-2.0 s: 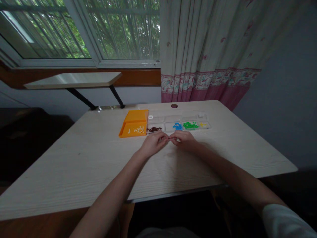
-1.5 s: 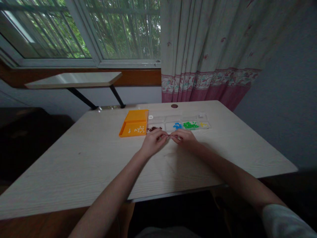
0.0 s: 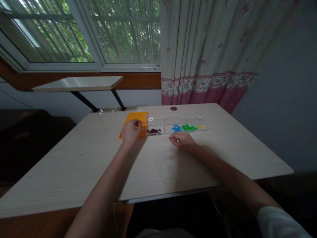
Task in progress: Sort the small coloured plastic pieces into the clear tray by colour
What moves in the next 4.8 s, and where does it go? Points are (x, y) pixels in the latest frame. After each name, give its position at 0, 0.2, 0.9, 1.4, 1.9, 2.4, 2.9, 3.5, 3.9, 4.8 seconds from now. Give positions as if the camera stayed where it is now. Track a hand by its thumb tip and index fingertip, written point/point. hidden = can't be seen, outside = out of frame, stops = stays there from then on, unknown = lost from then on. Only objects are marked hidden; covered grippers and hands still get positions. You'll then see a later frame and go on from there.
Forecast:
orange hinged box with yellow picture lid: (136, 124) (135, 125) (129, 136) (124, 145) (126, 151) (160, 148) (164, 155) (164, 156) (170, 155) (219, 118)
left hand: (141, 124)/(141, 123) (127, 122)/(126, 121) unknown
right hand: (171, 140)/(170, 140) (172, 139)/(171, 139) (173, 140)/(171, 139) (160, 154)/(155, 152) (145, 170)/(143, 166) (181, 164)/(177, 158) (185, 148)/(178, 143) (182, 168)/(177, 162) (177, 169)/(169, 160) (225, 125)/(220, 120)

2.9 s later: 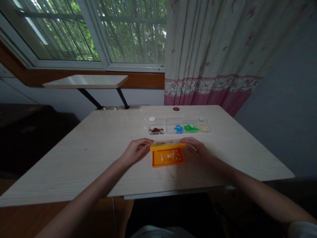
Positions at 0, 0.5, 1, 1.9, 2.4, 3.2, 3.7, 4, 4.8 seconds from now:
orange hinged box with yellow picture lid: (168, 153) (167, 154) (173, 154) (221, 120) (215, 115) (220, 115) stops
clear box of brown pieces: (158, 129) (158, 129) (158, 129) (158, 129) (158, 129) (152, 145) (165, 149) (169, 153) (169, 155)
left hand: (150, 147)/(153, 145) (151, 170)/(156, 165) (162, 170)/(164, 166) (145, 126)/(143, 122) (148, 116)/(146, 111) (151, 126)/(151, 125) (160, 135)/(161, 133) (159, 144)/(162, 141) (159, 164)/(166, 160)
right hand: (188, 148)/(181, 143) (183, 167)/(178, 161) (179, 168)/(171, 159) (227, 127)/(222, 122) (220, 116)/(217, 112) (174, 141)/(172, 134) (177, 138)/(175, 135) (180, 143)/(178, 141) (183, 163)/(179, 160)

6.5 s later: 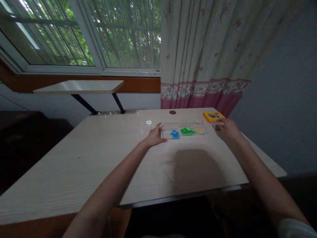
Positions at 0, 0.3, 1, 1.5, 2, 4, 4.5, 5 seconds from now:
clear box of blue pieces: (171, 133) (167, 145) (167, 153) (168, 153) (167, 153) (226, 133) stops
clear box of green pieces: (188, 130) (188, 130) (188, 130) (188, 130) (188, 130) (168, 150) (167, 153) (165, 154)
left hand: (167, 141)/(161, 123) (161, 156)/(158, 134) (159, 168)/(160, 153) (158, 164)/(162, 163) (160, 162)/(160, 158) (163, 161)/(161, 143) (161, 157)/(163, 153) (161, 158)/(163, 152)
right hand: (218, 125)/(217, 121) (184, 139)/(181, 128) (180, 158)/(174, 153) (180, 159)/(174, 157) (177, 159)/(173, 154) (181, 152)/(175, 139) (179, 157)/(173, 153) (174, 159)/(169, 154)

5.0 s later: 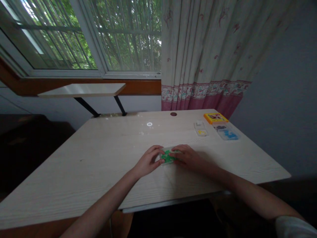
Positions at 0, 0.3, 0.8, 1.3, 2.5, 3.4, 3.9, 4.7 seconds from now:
clear box of green pieces: (168, 156) (194, 151) (236, 147) (235, 143) (238, 145) stops
small clear box of yellow pieces: (201, 130) (201, 130) (201, 130) (201, 130) (170, 147) (169, 147) (209, 157) (247, 155)
left hand: (163, 160)/(165, 154) (163, 158)/(165, 151) (162, 159)/(165, 153) (162, 160)/(166, 154) (168, 156)/(163, 138) (165, 151)/(165, 150) stops
right hand: (176, 161)/(171, 156) (201, 156)/(195, 151) (240, 151)/(241, 147) (235, 141)/(235, 138) (172, 154)/(174, 134) (173, 151)/(173, 149) (215, 161)/(209, 157) (250, 157)/(249, 153)

